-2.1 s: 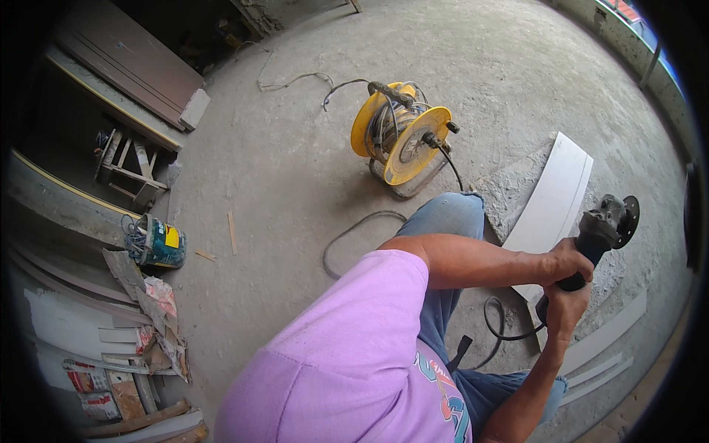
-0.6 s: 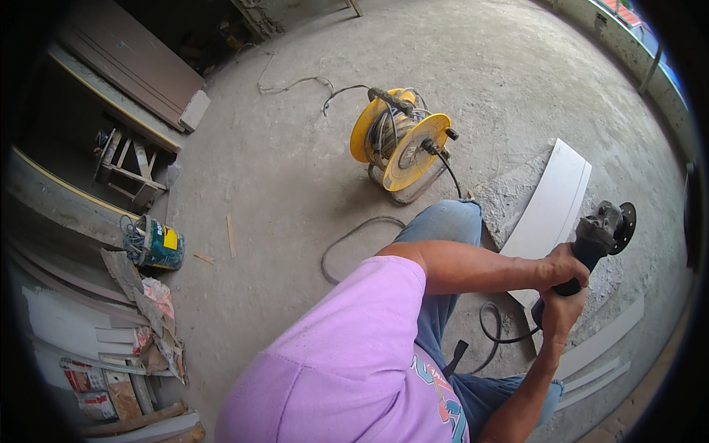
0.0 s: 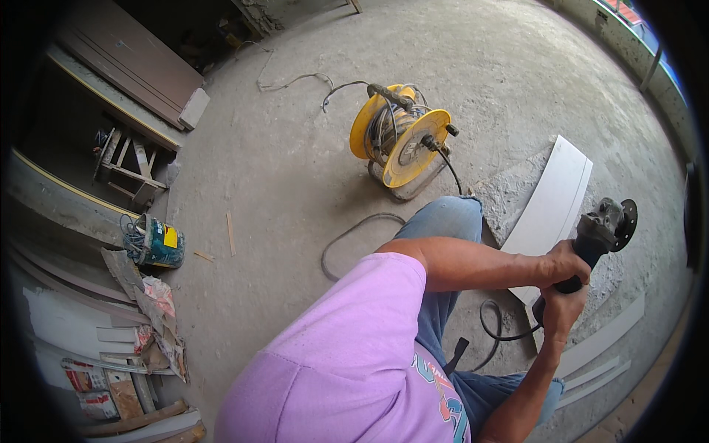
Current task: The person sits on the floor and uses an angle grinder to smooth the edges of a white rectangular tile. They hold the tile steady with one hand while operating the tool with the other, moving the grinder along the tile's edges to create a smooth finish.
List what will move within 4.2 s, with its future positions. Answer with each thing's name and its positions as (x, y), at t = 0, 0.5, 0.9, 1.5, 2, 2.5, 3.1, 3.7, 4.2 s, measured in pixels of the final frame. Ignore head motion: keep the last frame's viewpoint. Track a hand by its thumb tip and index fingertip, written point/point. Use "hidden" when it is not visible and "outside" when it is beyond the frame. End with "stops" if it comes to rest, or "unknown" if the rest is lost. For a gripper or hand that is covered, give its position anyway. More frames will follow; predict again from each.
left hand: (586, 278)/(586, 263) (585, 278)/(585, 265) (586, 277)/(585, 265) (574, 272)/(573, 269) (575, 282)/(575, 273) (585, 288)/(580, 281) (584, 285)/(578, 274) stops
right hand: (549, 277)/(572, 267) (548, 276)/(572, 266) (546, 274)/(572, 265) (540, 274)/(569, 272) (540, 277)/(565, 278) (545, 283)/(565, 280) (548, 281)/(568, 272) stops

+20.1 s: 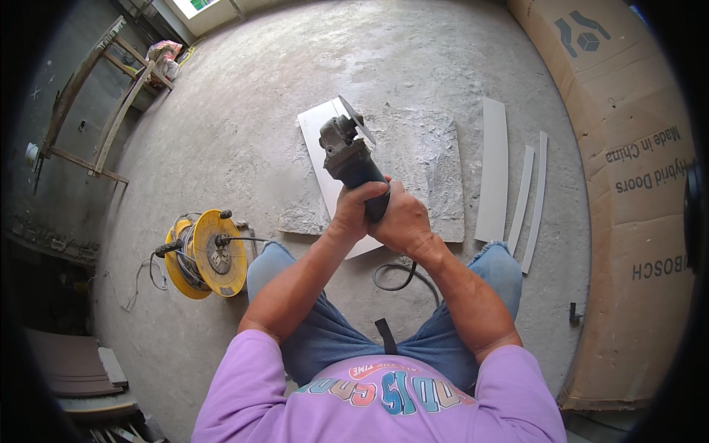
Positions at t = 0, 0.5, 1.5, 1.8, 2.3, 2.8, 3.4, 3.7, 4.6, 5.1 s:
black angle grinder: (358, 173) (358, 172) (357, 173) (358, 173) (358, 174) (358, 174) (360, 175) (373, 167) (376, 163) (377, 162)

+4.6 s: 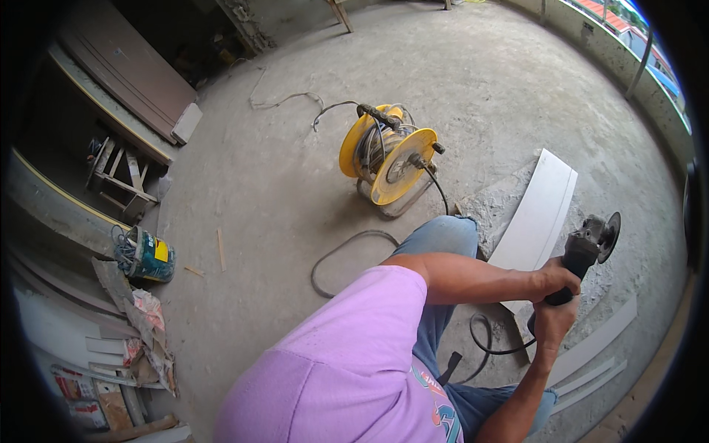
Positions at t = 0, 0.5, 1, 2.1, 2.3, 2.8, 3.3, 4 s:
black angle grinder: (576, 261) (577, 261) (576, 262) (605, 290) (615, 300) (620, 329) (615, 317) (600, 278)
wide white rectangular tile: (538, 223) (538, 223) (538, 223) (533, 232) (530, 230) (533, 238) (535, 238) (544, 233)
left hand: (577, 288)/(577, 277) (578, 288)/(577, 277) (578, 288)/(577, 276) (522, 253)/(502, 243) (492, 255)/(470, 248) (501, 262)/(483, 267) (501, 263)/(475, 251) (600, 307)/(595, 292)
right hand: (540, 290)/(567, 281) (540, 289)/(568, 281) (541, 290)/(568, 282) (572, 296)/(581, 298) (581, 305)/(588, 307) (586, 332)/(593, 332) (581, 321)/(590, 321) (563, 292)/(575, 281)

